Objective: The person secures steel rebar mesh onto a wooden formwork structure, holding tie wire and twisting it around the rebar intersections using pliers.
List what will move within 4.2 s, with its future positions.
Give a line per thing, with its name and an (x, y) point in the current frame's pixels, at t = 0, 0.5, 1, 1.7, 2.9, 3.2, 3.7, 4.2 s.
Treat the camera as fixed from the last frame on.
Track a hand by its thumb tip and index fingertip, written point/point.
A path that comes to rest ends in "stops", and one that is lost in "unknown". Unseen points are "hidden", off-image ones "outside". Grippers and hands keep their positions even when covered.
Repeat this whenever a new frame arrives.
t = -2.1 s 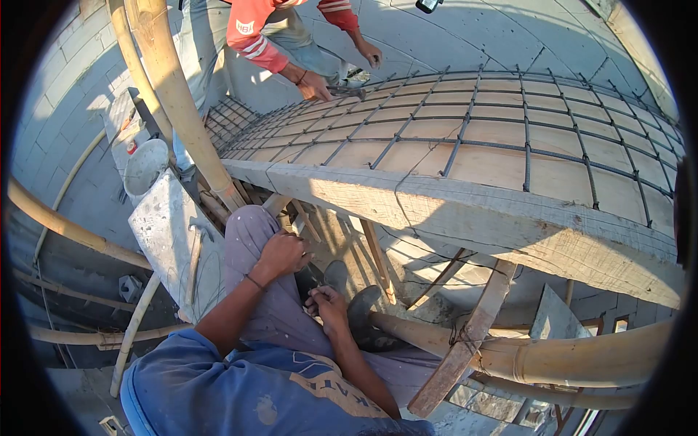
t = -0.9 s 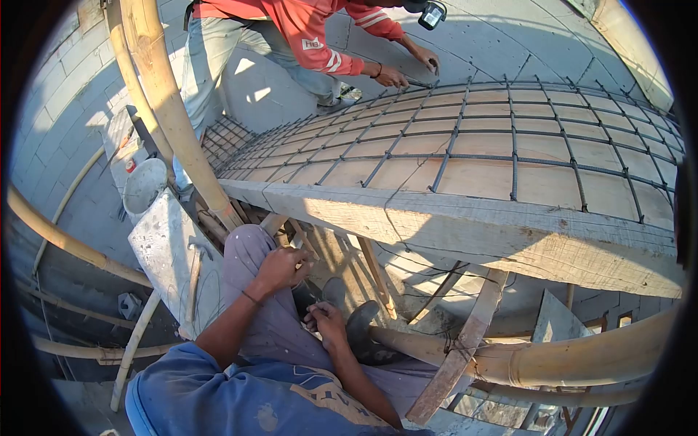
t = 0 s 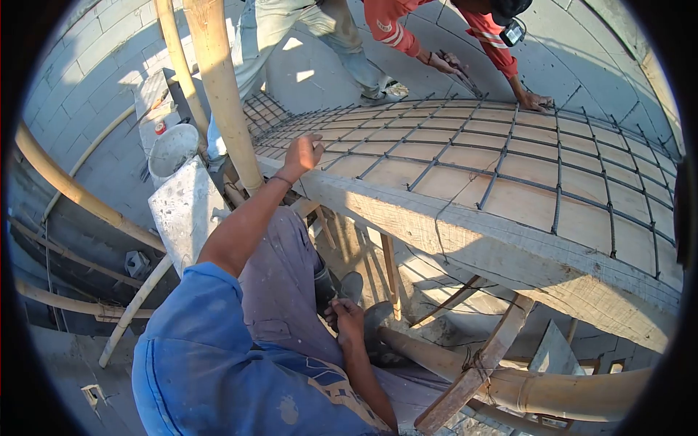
left hand: (321, 147)/(319, 139) (378, 283)/(378, 280) (366, 292)/(365, 285) stops

